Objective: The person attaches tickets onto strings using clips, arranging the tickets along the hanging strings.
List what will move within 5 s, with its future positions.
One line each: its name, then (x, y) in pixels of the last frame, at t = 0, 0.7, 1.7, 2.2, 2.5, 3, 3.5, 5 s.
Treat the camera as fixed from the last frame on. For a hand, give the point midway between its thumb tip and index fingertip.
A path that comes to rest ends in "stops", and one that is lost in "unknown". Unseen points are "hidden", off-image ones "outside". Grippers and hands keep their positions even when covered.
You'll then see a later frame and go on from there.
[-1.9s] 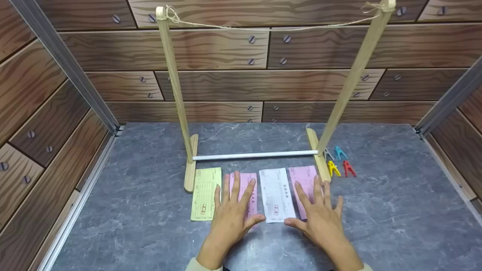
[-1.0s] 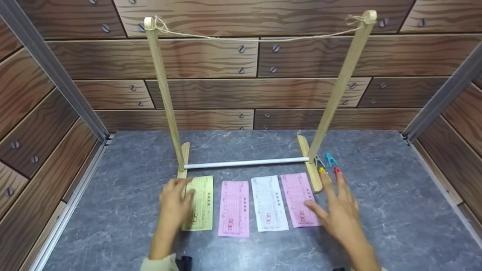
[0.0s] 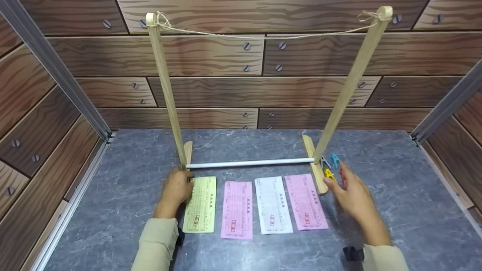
green ticket: (200, 205) (200, 205) (202, 198) (203, 195) (203, 192) (200, 190) (197, 179) (197, 83)
yellow clip: (329, 175) (329, 175) (332, 177) (332, 170) (325, 165) (310, 156) (307, 155) (307, 119)
left hand: (201, 181) (200, 181) (203, 170) (204, 167) (203, 164) (203, 160) (200, 149) (199, 54)
right hand: (338, 172) (340, 184) (340, 185) (342, 175) (336, 167) (322, 154) (314, 149) (315, 114)

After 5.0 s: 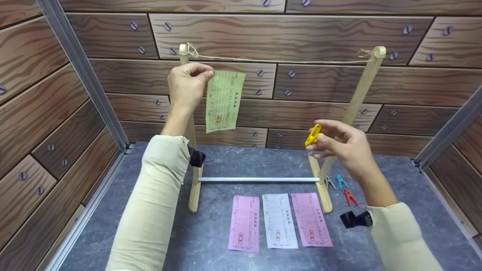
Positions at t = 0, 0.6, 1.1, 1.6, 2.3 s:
green ticket: (224, 101) (220, 92) (214, 88) stops
yellow clip: (313, 135) (305, 118) (280, 89) (249, 49) (219, 38)
left hand: (220, 78) (211, 70) (204, 65) (201, 63) (202, 62)
right hand: (321, 134) (311, 117) (285, 90) (254, 48) (230, 35)

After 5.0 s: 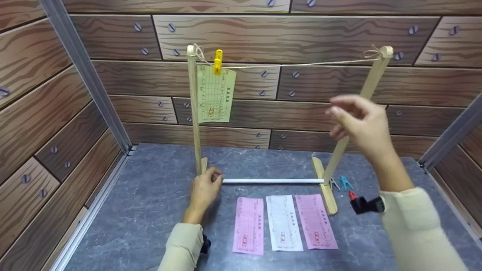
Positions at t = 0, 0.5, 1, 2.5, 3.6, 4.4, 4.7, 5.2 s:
pink ticket: (249, 226) (249, 226) (249, 226) (247, 221) (241, 213) stops
gray clip: (334, 183) (334, 183) (334, 183) (335, 185) (340, 180) (347, 167) (351, 159) (347, 152)
left hand: (230, 178) (242, 193) (246, 204) (240, 205) (233, 191) (234, 193) (233, 191) (238, 187)
right hand: (335, 111) (366, 152) (353, 175) (341, 196) (346, 182) (354, 168) (358, 161) (356, 154)

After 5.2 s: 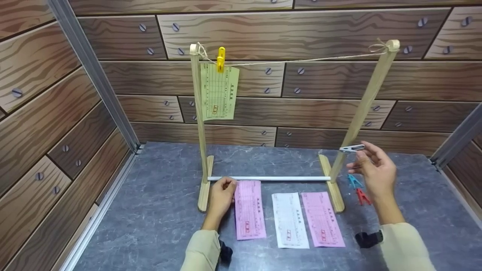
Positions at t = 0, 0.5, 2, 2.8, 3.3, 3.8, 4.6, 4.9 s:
pink ticket: (249, 210) (250, 198) (261, 163) (265, 137) (266, 118) (266, 105) (265, 96) (266, 96)
gray clip: (352, 148) (347, 146) (330, 134) (321, 120) (315, 101) (305, 76) (285, 52) (277, 54)
left hand: (243, 185) (246, 174) (257, 143) (258, 116) (257, 95) (255, 83) (253, 73) (254, 72)
right hand: (362, 150) (357, 145) (338, 133) (329, 120) (323, 102) (314, 78) (296, 47) (285, 47)

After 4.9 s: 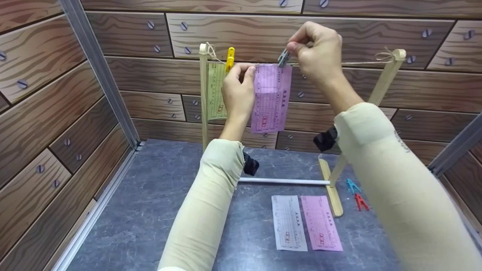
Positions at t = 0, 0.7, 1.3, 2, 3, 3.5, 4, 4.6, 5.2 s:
gray clip: (284, 57) (276, 60) (272, 71) stops
left hand: (261, 74) (261, 72) (261, 74) (262, 95) (262, 161) (270, 187) (281, 199) (278, 202) (276, 198)
right hand: (294, 51) (283, 54) (278, 66) (282, 62) (348, 127) (371, 170) (373, 198) (368, 210) (366, 213)

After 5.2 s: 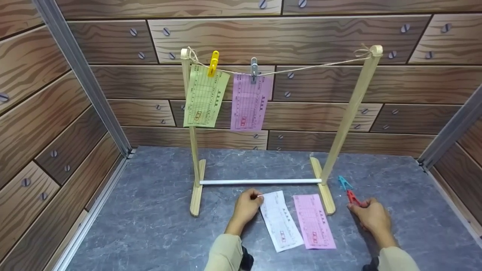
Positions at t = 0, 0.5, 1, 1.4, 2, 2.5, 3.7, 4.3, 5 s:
white ticket: (280, 221) (280, 220) (281, 222) (281, 223) (280, 224) (278, 221) (272, 195) (276, 173) (282, 173)
red clip: (354, 199) (353, 198) (361, 197) (361, 201) (364, 194) (361, 184) (359, 173) (356, 161) (354, 154)
left hand: (269, 198) (268, 198) (268, 200) (268, 200) (269, 201) (268, 197) (267, 171) (270, 158) (273, 150)
right hand: (359, 209) (361, 206) (368, 204) (370, 205) (373, 192) (370, 178) (366, 167) (363, 156) (359, 148)

